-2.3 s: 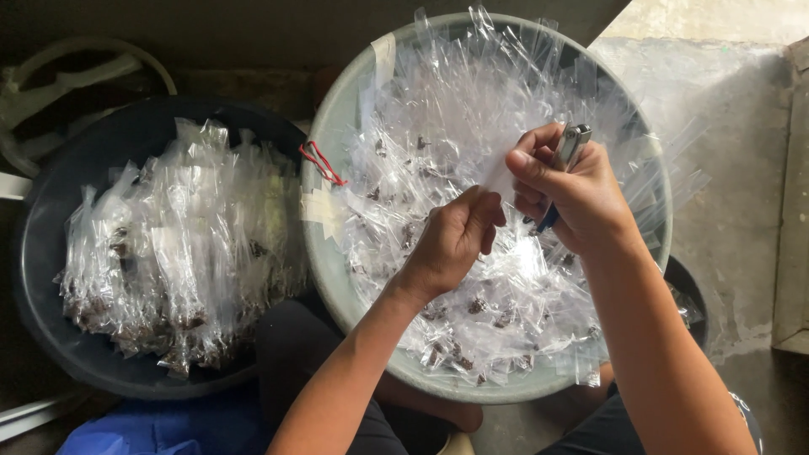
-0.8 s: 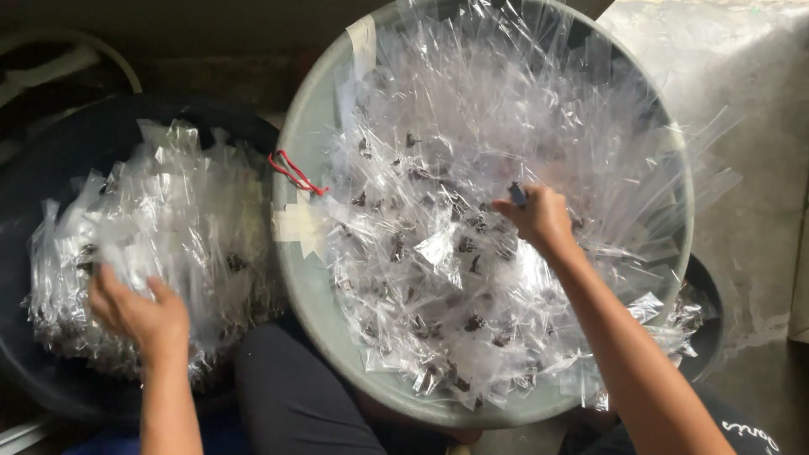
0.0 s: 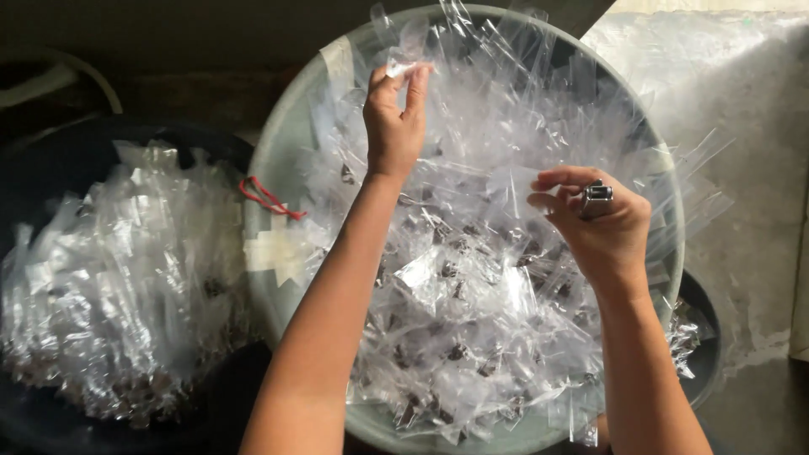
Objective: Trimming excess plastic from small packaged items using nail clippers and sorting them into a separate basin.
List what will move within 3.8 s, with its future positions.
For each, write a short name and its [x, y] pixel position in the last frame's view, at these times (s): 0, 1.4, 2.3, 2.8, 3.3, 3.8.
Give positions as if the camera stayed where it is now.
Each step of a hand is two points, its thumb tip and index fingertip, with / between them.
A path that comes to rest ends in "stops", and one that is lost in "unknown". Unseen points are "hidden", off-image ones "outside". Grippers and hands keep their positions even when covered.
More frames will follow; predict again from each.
small metal stapler with blue tip: [595, 198] [580, 253] [731, 279] [607, 266] [655, 321] [617, 298]
bunch of clear plastic packets: [499, 190] [488, 275] [610, 269] [506, 298] [524, 312] [516, 301]
left hand: [422, 75]/[427, 70] [509, 300]/[507, 272] [472, 115]/[471, 115] [507, 290]/[497, 275] [477, 339]/[494, 301] [504, 329]/[515, 359]
right hand: [535, 193]/[543, 184] [517, 252]/[520, 236] [656, 270]/[668, 262] [536, 257]/[538, 255] [567, 316]/[551, 265] [541, 285]/[550, 268]

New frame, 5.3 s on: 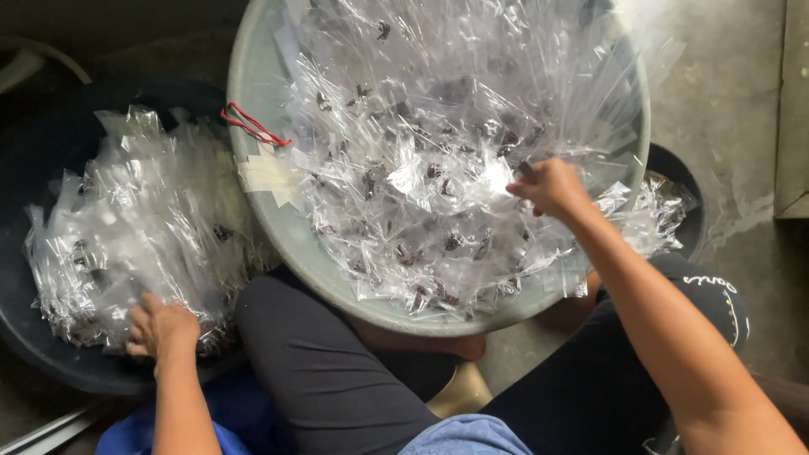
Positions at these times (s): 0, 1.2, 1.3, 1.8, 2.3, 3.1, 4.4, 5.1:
small metal stapler with blue tip: [527, 172] [808, 113] outside [724, 114] [655, 114] outside [685, 70] [532, 121]
bunch of clear plastic packets: hidden [651, 121] [659, 115] [615, 122] [543, 141] [744, 86] [523, 114] [439, 164]
left hand: [170, 302]/[141, 292] [525, 171]/[530, 170] [546, 175]/[547, 176] [535, 83]/[507, 55] [520, 124]/[503, 75] [567, 151]/[520, 133] [401, 121]/[409, 107] [449, 184]/[445, 150]
right hand: [508, 186]/[517, 183] [758, 79]/[740, 89] [764, 76]/[757, 82] [653, 104]/[658, 98] [589, 102]/[591, 96] outside [603, 81]/[605, 72] [464, 145]/[466, 133]

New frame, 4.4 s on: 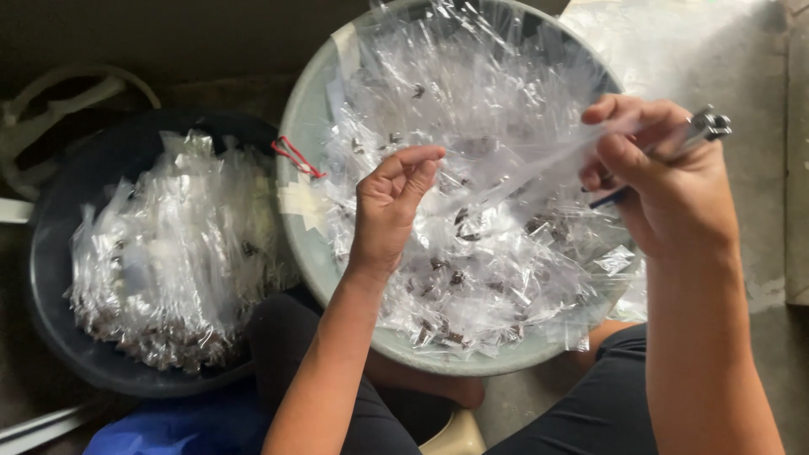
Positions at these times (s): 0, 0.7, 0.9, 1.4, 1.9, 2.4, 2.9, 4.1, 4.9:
small metal stapler with blue tip: [670, 149] [544, 177] [557, 167] [493, 181] [659, 174] [561, 219] [714, 186] [608, 158] [594, 131]
bunch of clear plastic packets: [537, 171] [463, 204] [480, 183] [456, 215] [169, 190] hidden hidden hidden hidden
bunch of clear plastic packets: hidden hidden hidden hidden hidden hidden [621, 180] [528, 182] [513, 172]
left hand: [433, 166]/[441, 155] [471, 220]/[469, 193] [473, 213]/[480, 242] [465, 223]/[464, 251] [204, 257]/[208, 260] [267, 206]/[243, 185] [567, 152]/[541, 142] [474, 145]/[486, 146] [486, 216]/[501, 160]
right hand: [605, 151]/[606, 144] [485, 190]/[488, 181] [504, 163]/[507, 147] [496, 126]/[473, 173] [619, 154]/[619, 172] [540, 230]/[550, 230] [654, 181]/[654, 177] [558, 140]/[565, 139] [536, 141]/[523, 109]

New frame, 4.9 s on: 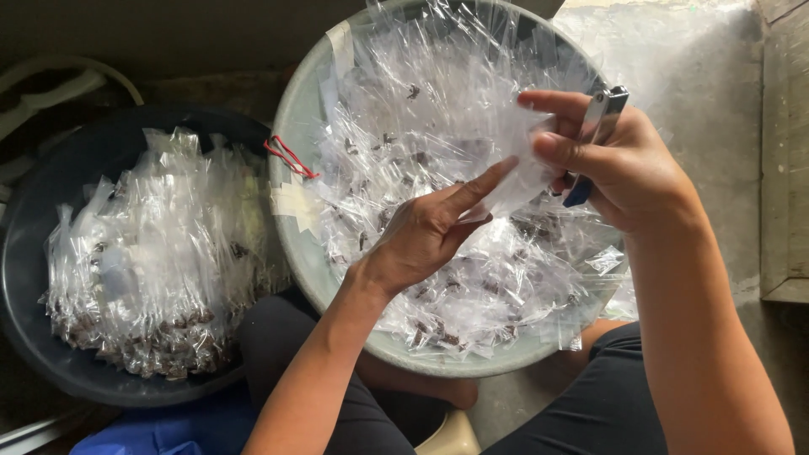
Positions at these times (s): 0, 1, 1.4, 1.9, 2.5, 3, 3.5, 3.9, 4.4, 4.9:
small metal stapler with blue tip: [597, 136] [538, 151] [497, 181] [528, 151] [655, 153] [657, 144] [618, 154] [571, 141] [554, 150] [551, 155]
bunch of clear plastic packets: [516, 177] [469, 191] [444, 193] [465, 237] [188, 249] hidden hidden hidden hidden hidden
bunch of clear plastic packets: hidden hidden hidden hidden hidden hidden [544, 171] [499, 171] [483, 183] [471, 202]
left hand: [490, 221]/[505, 164] [485, 212]/[494, 185] [446, 188]/[463, 228] [448, 272]/[448, 294] [223, 278]/[173, 270] [486, 102]/[441, 87] [501, 86]/[495, 89] [500, 156]/[506, 138] [490, 172]/[489, 182] [382, 130]/[413, 124]
right hand: [540, 146]/[524, 112] [476, 174]/[490, 178] [475, 144]/[465, 134] [523, 99]/[515, 156] [614, 145]/[639, 155] [616, 139]/[627, 141] [563, 147]/[566, 144] [516, 133]/[520, 128] [501, 175]/[492, 139] [500, 177]/[502, 169]

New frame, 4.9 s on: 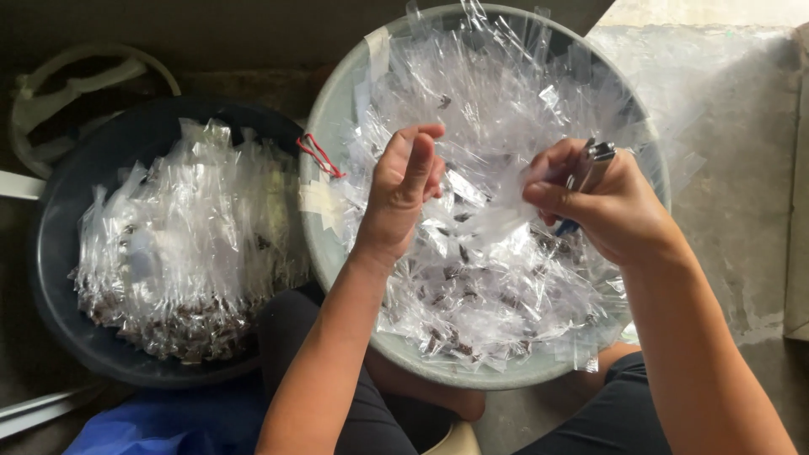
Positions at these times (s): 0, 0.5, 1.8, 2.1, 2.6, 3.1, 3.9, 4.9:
small metal stapler with blue tip: [585, 177] [542, 173] [521, 171] [539, 161] [594, 202] [610, 215] [644, 229] [738, 196]
bunch of clear plastic packets: [499, 217] [478, 199] [470, 204] [491, 241] [119, 240] [211, 242] hidden hidden
bunch of clear plastic packets: hidden hidden hidden hidden hidden hidden [586, 233] [639, 192]
left hand: [418, 140]/[446, 136] [478, 222]/[464, 134] [471, 213]/[479, 245] [482, 266]/[491, 287] [167, 291]/[160, 291] [250, 282]/[207, 271] [543, 188]/[547, 168] [577, 113]/[573, 98]
right hand: [531, 195]/[533, 187] [484, 197]/[493, 207] [526, 119]/[485, 154] [534, 112]/[526, 168] [581, 164]/[576, 188] [578, 194]/[572, 211] [636, 239]/[645, 241] [667, 182]/[672, 181]

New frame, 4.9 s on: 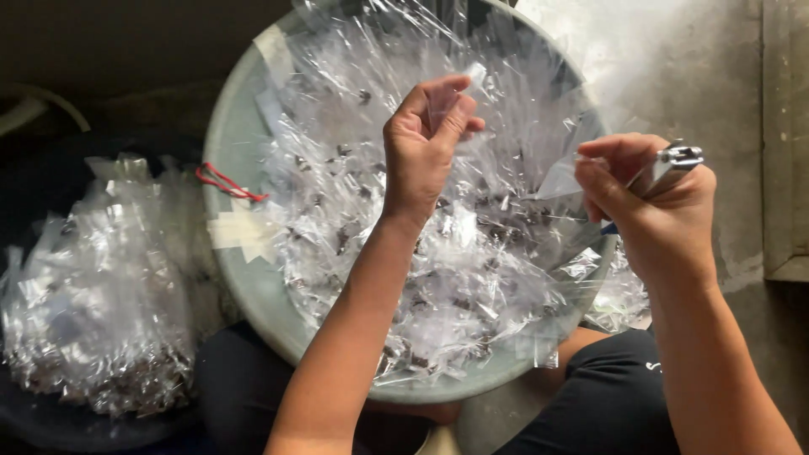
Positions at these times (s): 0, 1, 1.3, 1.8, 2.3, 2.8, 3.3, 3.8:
small metal stapler with blue tip: [657, 177] [553, 186] [537, 180] [536, 182] [538, 180] [715, 176] [716, 170] [588, 187]
bunch of clear plastic packets: [554, 183] [475, 236] [472, 254] [464, 215] [455, 220] [595, 178] [593, 176] [485, 229]
left hand: [472, 101]/[467, 82] [451, 211]/[432, 217] [463, 245]/[452, 234] [429, 212]/[435, 208] [458, 237]/[469, 210] [449, 219]/[472, 207] [480, 164]/[487, 170] [478, 200]/[473, 191]
right hand: [582, 168]/[587, 166] [485, 222]/[462, 158] [475, 211]/[477, 208] [479, 206]/[464, 155] [479, 192]/[484, 190] [660, 143]/[670, 152] [642, 150]/[651, 156] [518, 192]/[515, 186]

